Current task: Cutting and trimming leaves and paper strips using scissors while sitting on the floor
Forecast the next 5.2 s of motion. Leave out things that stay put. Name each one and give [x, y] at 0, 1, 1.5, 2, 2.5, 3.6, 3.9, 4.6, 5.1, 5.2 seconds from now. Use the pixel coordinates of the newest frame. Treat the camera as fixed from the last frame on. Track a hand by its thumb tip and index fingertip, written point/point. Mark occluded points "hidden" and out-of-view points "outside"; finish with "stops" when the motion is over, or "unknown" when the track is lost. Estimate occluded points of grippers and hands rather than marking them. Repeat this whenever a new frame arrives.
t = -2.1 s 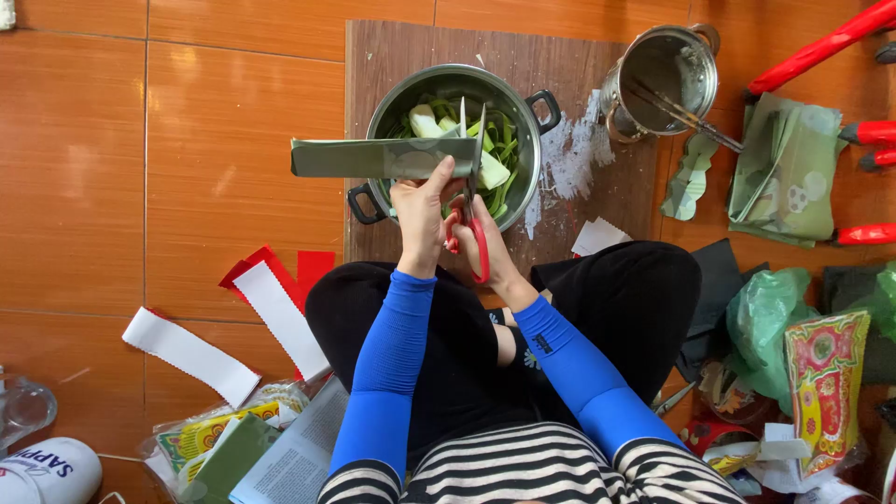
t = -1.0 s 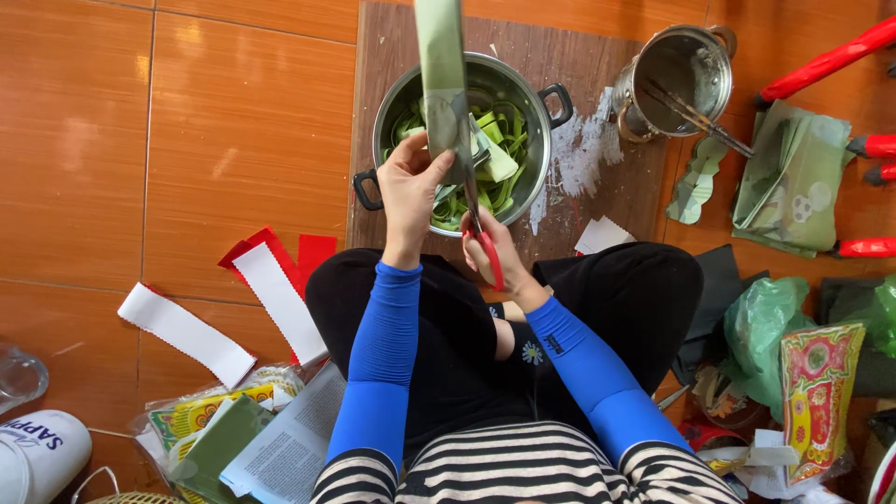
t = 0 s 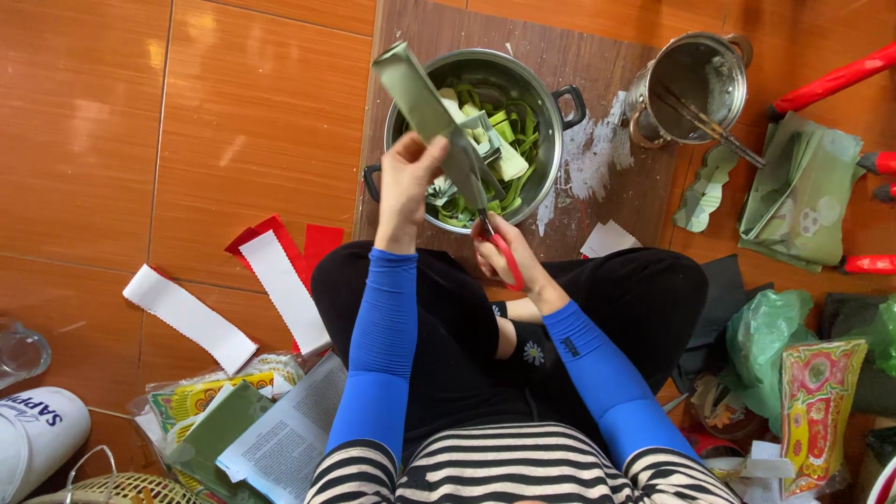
folded green paper strip: [431, 120] [458, 132] [468, 145] [474, 164] [480, 170] [452, 163] [463, 188] [469, 206] stops
red-handled scissors: [484, 221] [479, 219] [485, 211] [488, 215] [487, 202] [484, 211] [486, 218] [484, 221] [481, 214] [481, 214]
left hand: [447, 138]/[443, 138] [463, 153]/[456, 160] [473, 169]/[465, 175] [471, 166]/[461, 169] [490, 179]/[477, 170] [458, 153]/[453, 152] [480, 183]/[470, 188] [469, 175]/[459, 163] [457, 153]/[454, 155] [459, 155]/[454, 156]
right hand: [479, 242]/[473, 234] [469, 234]/[464, 220] [482, 232]/[474, 225] [475, 227]/[465, 199] [470, 214]/[462, 238] [473, 233]/[467, 216] [477, 235]/[471, 226] [473, 238]/[460, 217] [471, 233]/[464, 200] [473, 226]/[464, 196]

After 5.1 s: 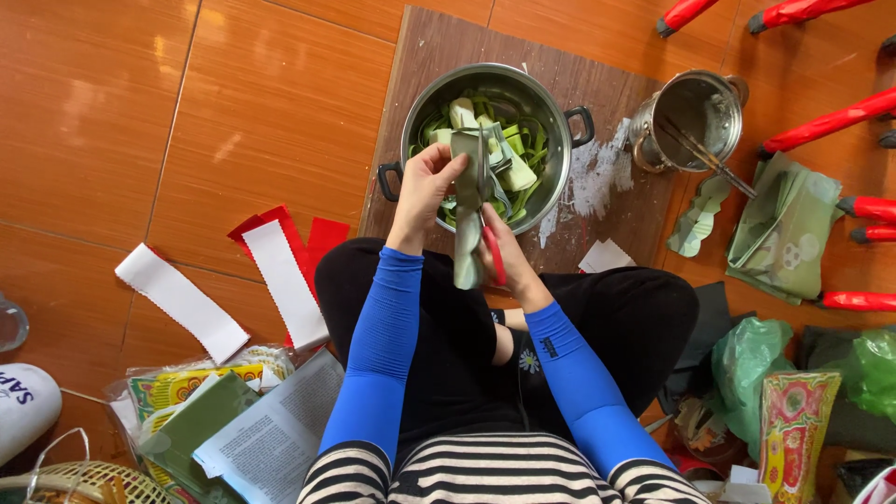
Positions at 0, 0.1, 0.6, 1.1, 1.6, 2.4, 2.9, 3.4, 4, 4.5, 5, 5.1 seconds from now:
folded green paper strip: [469, 207] [471, 207] [462, 206] [458, 216] [453, 217] [465, 225] [446, 226] [460, 200] [496, 194] [477, 180] [477, 186] [474, 187]
red-handled scissors: [484, 218] [485, 219] [477, 223] [482, 223] [484, 211] [473, 206] [515, 216] [504, 216] [525, 192] [494, 224] stops
left hand: [468, 156]/[464, 157] [469, 158]/[464, 159] [455, 146]/[460, 157] [463, 156]/[467, 166] [469, 165]/[468, 175] [464, 162]/[460, 163] [487, 188]/[489, 189] [430, 133]/[437, 134] [493, 200]/[498, 180] [482, 179]/[478, 177] [480, 175]/[473, 179] [483, 172]/[474, 165]
right hand: [473, 237]/[469, 203] [476, 230]/[469, 200] [459, 239]/[464, 204] [471, 235]/[464, 230] [480, 231]/[473, 224] [463, 228]/[455, 208] [511, 231]/[515, 223] [484, 230]/[489, 210] [520, 207]/[523, 184] [479, 233]/[481, 218] [477, 221]/[479, 222] [474, 224]/[476, 225]

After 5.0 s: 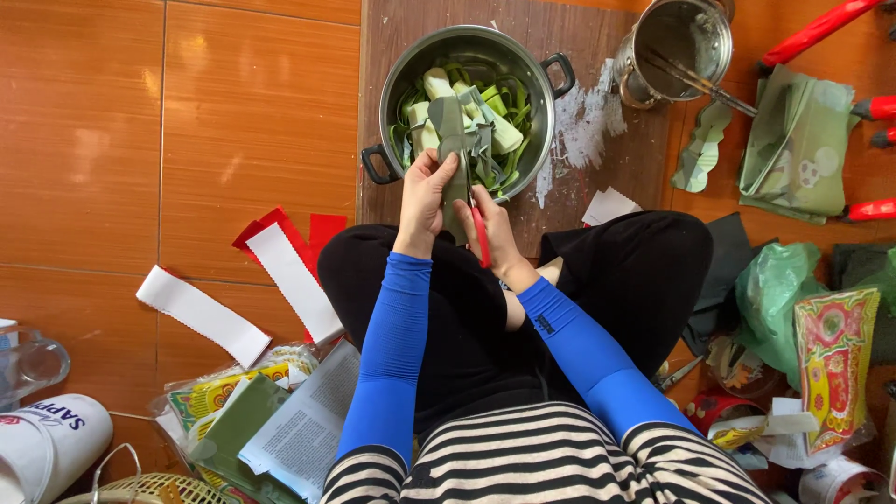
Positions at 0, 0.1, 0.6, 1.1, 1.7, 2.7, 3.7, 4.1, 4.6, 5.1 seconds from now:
folded green paper strip: [454, 165] [449, 168] [446, 181] [443, 178] [447, 183] [445, 133] [471, 151] [470, 170] [455, 136] [438, 164]
red-handled scissors: [472, 200] [470, 200] [475, 197] [474, 196] [488, 145] [471, 236] [466, 202] [468, 209] [481, 205] [542, 191]
left hand: [454, 154]/[448, 159] [455, 151]/[445, 145] [454, 153]/[449, 160] [454, 150]/[452, 158] [461, 155]/[458, 156] [411, 140]/[400, 125] [455, 160]/[449, 161] [446, 158]/[440, 162] [435, 134]/[431, 126] [389, 134]/[394, 136]
right hand: [456, 202]/[459, 203] [453, 206]/[457, 206] [462, 210]/[456, 195] [462, 205]/[462, 202] [461, 167]/[468, 147] [463, 254]/[462, 238] [458, 216]/[456, 207] [460, 225]/[459, 212] [473, 220]/[471, 202] [523, 212]/[545, 196]

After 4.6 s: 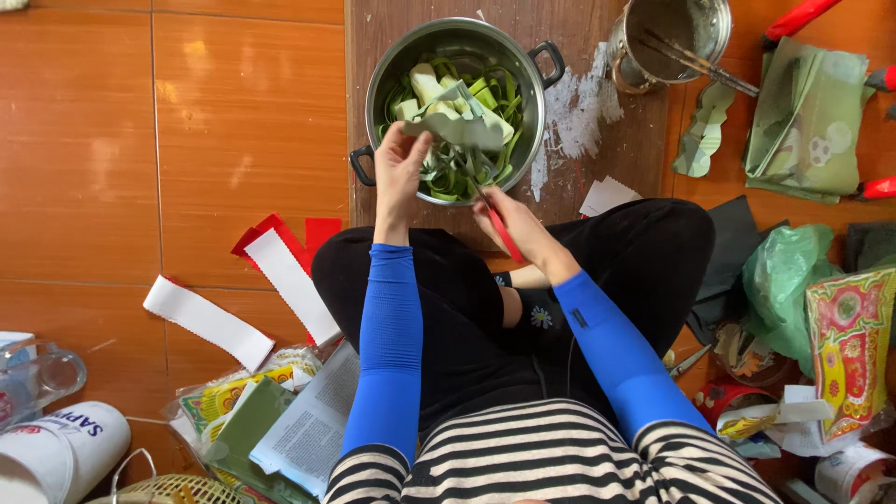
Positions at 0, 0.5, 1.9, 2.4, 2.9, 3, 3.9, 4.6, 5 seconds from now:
folded green paper strip: [455, 132] [440, 161] [785, 157] [688, 129] stops
red-handled scissors: [486, 200] [550, 181] [547, 173] stops
steel pot with black handles and green scraps: [455, 111] [455, 111] [455, 111] [455, 111] [436, 127] [442, 128] stops
red and white serrated paper strip: [291, 287] [291, 287] [291, 287] [291, 287] [291, 287] [291, 287] [283, 299] [272, 301] [257, 321]
left hand: [432, 132]/[427, 125] [387, 135]/[393, 137] [366, 141]/[371, 136] [354, 157]/[349, 155] [349, 176]/[344, 169] [350, 177]/[344, 170] [329, 293]/[316, 287] [333, 292]/[279, 296] [325, 288]/[309, 287]
right hand: [477, 216]/[473, 199] [530, 204]/[552, 186] [744, 192]/[749, 190] [662, 149]/[680, 132] [621, 145]/[622, 140] [633, 148]/[634, 142] [618, 158]/[616, 155] [632, 161]/[631, 159] [630, 170]/[629, 169]

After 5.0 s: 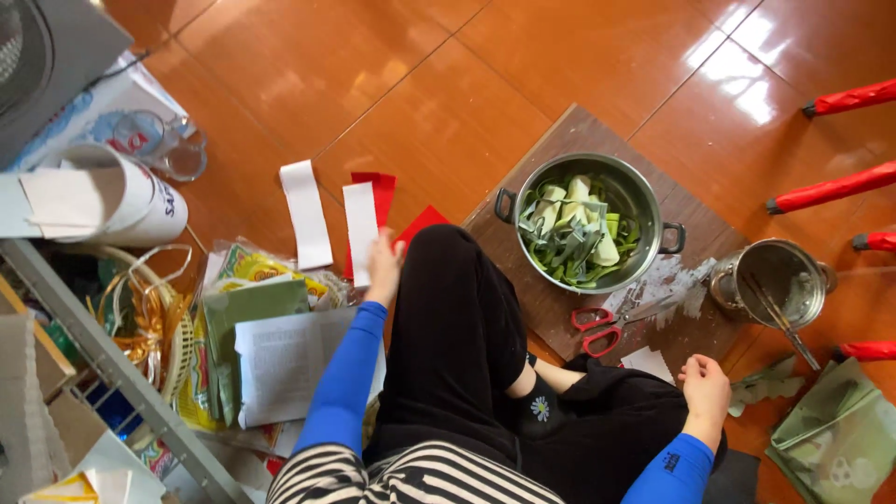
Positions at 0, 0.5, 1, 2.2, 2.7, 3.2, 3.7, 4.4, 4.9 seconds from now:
steel pot with black handles and green scraps: [588, 224] [588, 224] [598, 213] [574, 158] [592, 143] [584, 144] [589, 162] stops
red and white serrated paper strip: [361, 231] [361, 231] [361, 231] [361, 231] [361, 231] [361, 231] [361, 231] [365, 200] [506, 237]
left hand: [402, 240]/[391, 228] [543, 274]/[539, 275] [558, 246]/[536, 258] [553, 203]/[542, 213] [570, 180]/[558, 191] [578, 195]/[562, 201] [418, 218]/[409, 209] [367, 233]/[365, 233] [480, 258]/[486, 245]
right hand: [693, 360]/[691, 359] [694, 357]/[696, 353] [694, 352]/[695, 350] [720, 343]/[717, 342] [728, 331]/[731, 330] [708, 333]/[710, 331] [689, 332]/[689, 331] [603, 306]/[613, 297] [547, 285]/[494, 275]

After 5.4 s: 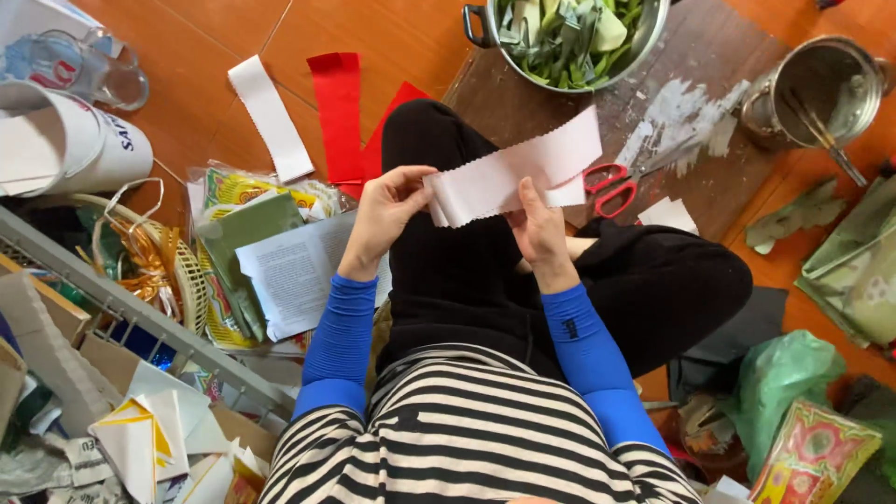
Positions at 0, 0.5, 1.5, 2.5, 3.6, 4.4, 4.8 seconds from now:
red and white serrated paper strip: [512, 171] [484, 182] [453, 195] [472, 208] [504, 247] stops
left hand: [433, 192]/[434, 168] [418, 205]/[402, 160] [381, 203]/[378, 201] [387, 213]/[387, 205] [514, 256]/[502, 262] [510, 212]/[509, 232] [513, 224]/[508, 242]
right hand: [527, 187]/[526, 176] [537, 178]/[535, 169] [523, 186]/[524, 189] [550, 210]/[553, 202] [571, 236]/[548, 233] [512, 199]/[519, 203] [538, 187]/[538, 191]

